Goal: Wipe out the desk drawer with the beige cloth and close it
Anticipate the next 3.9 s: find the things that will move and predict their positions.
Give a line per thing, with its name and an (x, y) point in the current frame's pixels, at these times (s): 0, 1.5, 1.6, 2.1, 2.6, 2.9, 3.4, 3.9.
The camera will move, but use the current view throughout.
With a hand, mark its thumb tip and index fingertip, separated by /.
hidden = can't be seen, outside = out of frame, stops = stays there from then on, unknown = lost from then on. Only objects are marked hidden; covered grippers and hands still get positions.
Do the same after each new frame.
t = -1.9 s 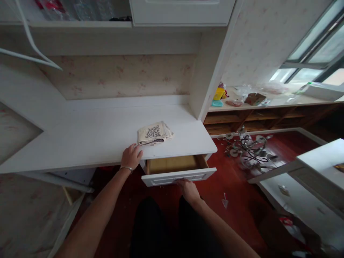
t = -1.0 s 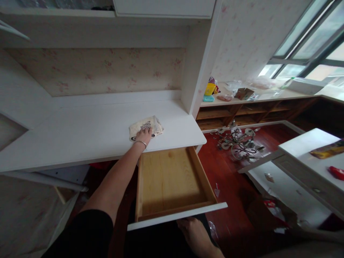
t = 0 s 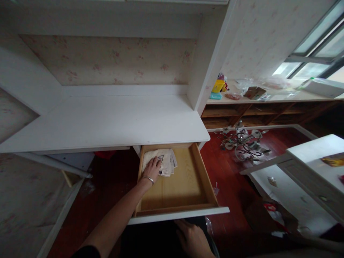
beige patterned cloth: (161, 161) hidden (160, 189) (161, 157) (183, 159) (189, 178) (161, 191) (159, 158)
right hand: (182, 233)/(173, 220) (183, 226)/(173, 220) (183, 225)/(173, 220) (184, 226)/(175, 220) (182, 224)/(174, 223) stops

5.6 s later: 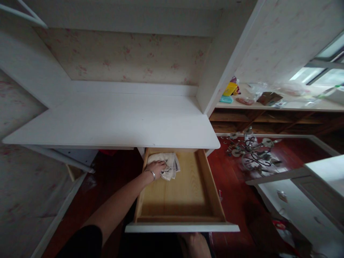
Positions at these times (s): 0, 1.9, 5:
beige patterned cloth: (164, 165) (170, 158) (201, 196)
left hand: (161, 174)/(168, 168) (168, 167)/(176, 158) (200, 211)/(205, 209)

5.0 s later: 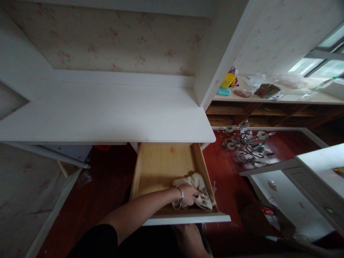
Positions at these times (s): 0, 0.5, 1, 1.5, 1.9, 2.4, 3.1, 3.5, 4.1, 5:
beige patterned cloth: (195, 190) (163, 192) (157, 154) (182, 154) (196, 182) (156, 189) (176, 153) hidden hidden (132, 182)
left hand: (193, 204)/(198, 202) (153, 207)/(157, 208) (155, 160)/(156, 157) (186, 162)/(187, 158) (193, 194)/(202, 185) (150, 198)/(151, 199) (176, 153)/(175, 149) unknown

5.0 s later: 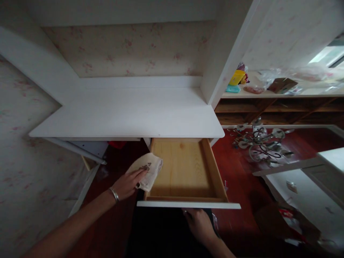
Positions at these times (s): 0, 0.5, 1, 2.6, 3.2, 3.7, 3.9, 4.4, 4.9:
beige patterned cloth: (147, 171) (169, 194) (236, 176) (146, 176) (152, 151) (131, 173) (122, 183) (148, 169) (160, 147)
white-fronted wooden drawer: (184, 176) (182, 175) (182, 175) (184, 176) (184, 175) (181, 160) (181, 152) (180, 143) (179, 143)
left hand: (135, 182)/(148, 171) (166, 202)/(176, 191) (223, 183)/(235, 179) (142, 177)/(148, 181) (150, 157)/(155, 155) unknown
right hand: (187, 213)/(182, 211) (188, 214)/(182, 212) (188, 214)/(183, 213) (186, 213)/(181, 209) (189, 214)/(180, 208) (183, 180)/(178, 177) (181, 165)/(177, 163) (179, 150)/(176, 145) (212, 135)/(212, 132)

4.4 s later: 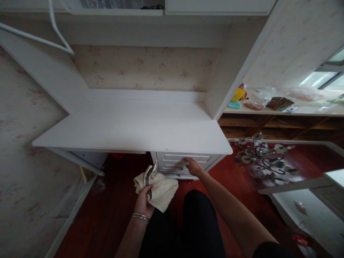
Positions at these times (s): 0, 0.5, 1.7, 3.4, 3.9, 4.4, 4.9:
beige patterned cloth: (157, 187) (169, 162) (173, 165) (187, 161) (183, 163) (179, 164) (148, 159)
left hand: (154, 186)/(154, 181) (168, 158)/(166, 156) (173, 161)/(171, 159) (190, 156)/(188, 153) unknown
right hand: (187, 166)/(183, 160) (222, 152)/(221, 149) (227, 153)/(224, 151) (230, 152)/(225, 150) (232, 155)/(225, 148) stops

